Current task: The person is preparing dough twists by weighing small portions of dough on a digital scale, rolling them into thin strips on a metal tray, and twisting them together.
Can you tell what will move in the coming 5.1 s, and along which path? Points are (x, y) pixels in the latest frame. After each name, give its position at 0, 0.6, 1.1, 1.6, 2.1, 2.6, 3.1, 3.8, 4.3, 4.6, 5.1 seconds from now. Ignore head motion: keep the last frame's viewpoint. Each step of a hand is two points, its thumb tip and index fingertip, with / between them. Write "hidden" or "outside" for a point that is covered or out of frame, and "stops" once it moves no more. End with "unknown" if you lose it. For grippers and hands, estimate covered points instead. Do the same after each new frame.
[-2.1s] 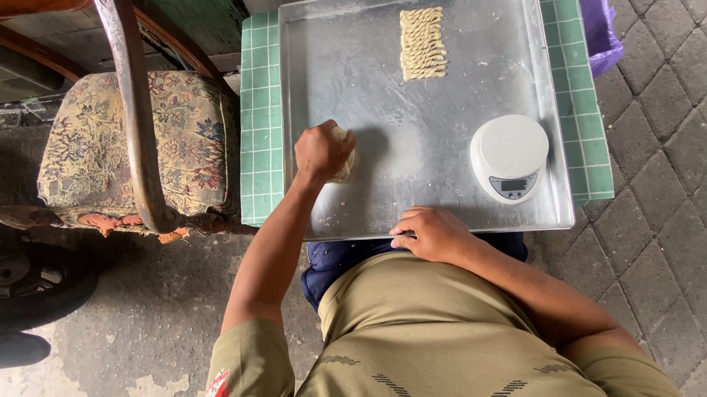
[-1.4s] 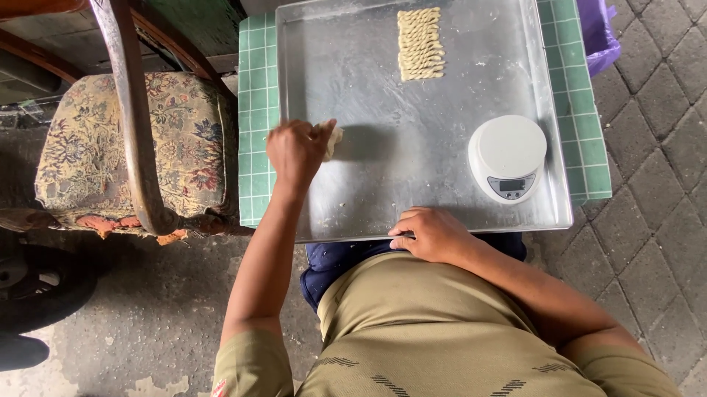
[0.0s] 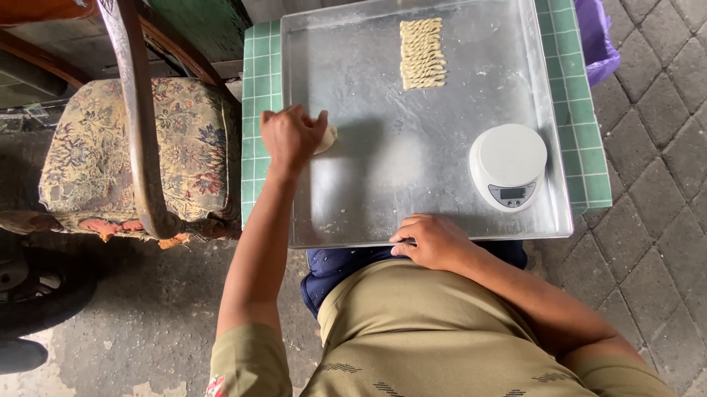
large dough lump: (321, 137) (330, 133) (326, 146) (342, 163) (335, 152) (336, 165) stops
left hand: (325, 114)/(308, 128) (341, 134)/(333, 125) (311, 130)/(316, 145) (354, 166)/(344, 146) (335, 147)/(330, 110) (339, 161)/(341, 143) (340, 166)/(345, 155) (347, 169)/(348, 154) (357, 178)/(342, 154) (349, 171)/(342, 158) (350, 172)/(338, 151)
right hand: (392, 251)/(401, 246) (391, 250)/(399, 245) (392, 249)/(399, 245) (393, 249)/(398, 244) (392, 249)/(399, 244) (391, 249)/(400, 244) (391, 249)/(399, 244) (391, 249)/(398, 245) (372, 177)/(371, 168) (351, 159)/(351, 156) (384, 165)/(382, 157)

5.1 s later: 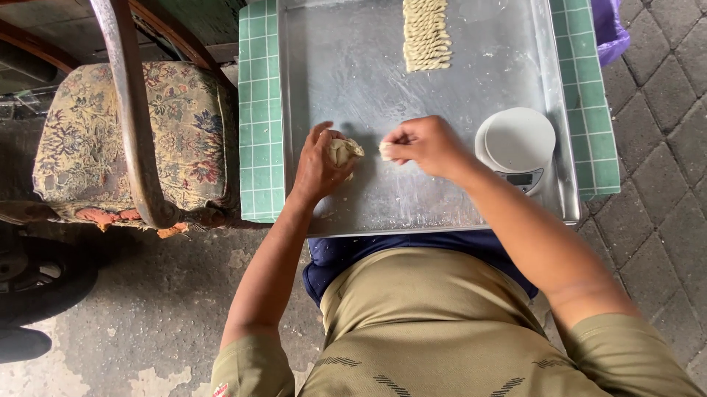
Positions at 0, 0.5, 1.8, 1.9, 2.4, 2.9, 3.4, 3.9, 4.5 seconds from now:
large dough lump: (342, 154) (345, 152) (341, 154) (341, 154) (341, 154) (341, 154) (343, 153) (304, 141) (333, 175)
small dough piece: (387, 150) (424, 184) (519, 139) (524, 135) (516, 146) stops
left hand: (352, 160)/(340, 138) (348, 135)/(326, 101) (367, 135)/(327, 106) (363, 135)/(324, 105) (315, 155)/(287, 131) (356, 190)/(329, 124) (346, 171)/(346, 137) (315, 147)/(292, 124) (361, 180)/(313, 132)
right hand: (388, 152)/(386, 144) (427, 187)/(427, 180) (518, 142)/(518, 129) (520, 136)/(526, 126) (578, 138)/(578, 120) (573, 145)/(571, 128) (572, 143)/(571, 126) (573, 141)/(571, 126) (534, 145)/(546, 128)

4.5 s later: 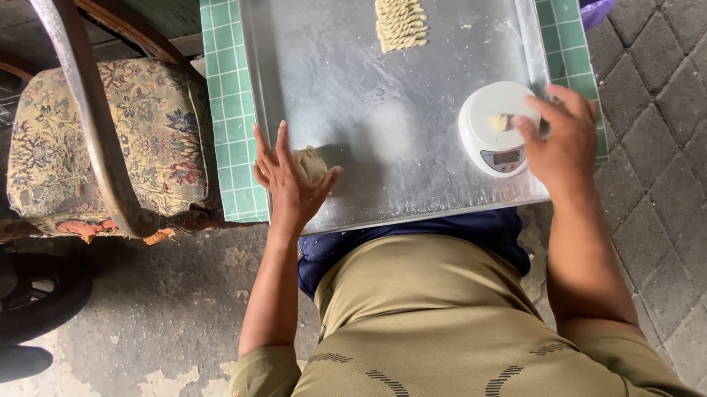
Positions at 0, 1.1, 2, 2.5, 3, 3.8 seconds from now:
small dough piece: (499, 121) (416, 195) (502, 114) stops
left hand: (340, 170)/(283, 124) (412, 202)/(415, 195) (305, 171)/(304, 153) (304, 164)/(302, 146) (306, 162)/(303, 150) (311, 173)/(306, 155)
right hand: (517, 119)/(528, 100) (415, 200)/(408, 190) (505, 117)/(509, 110) (554, 111)/(557, 90) (553, 111)/(555, 90) (507, 119)/(512, 110)

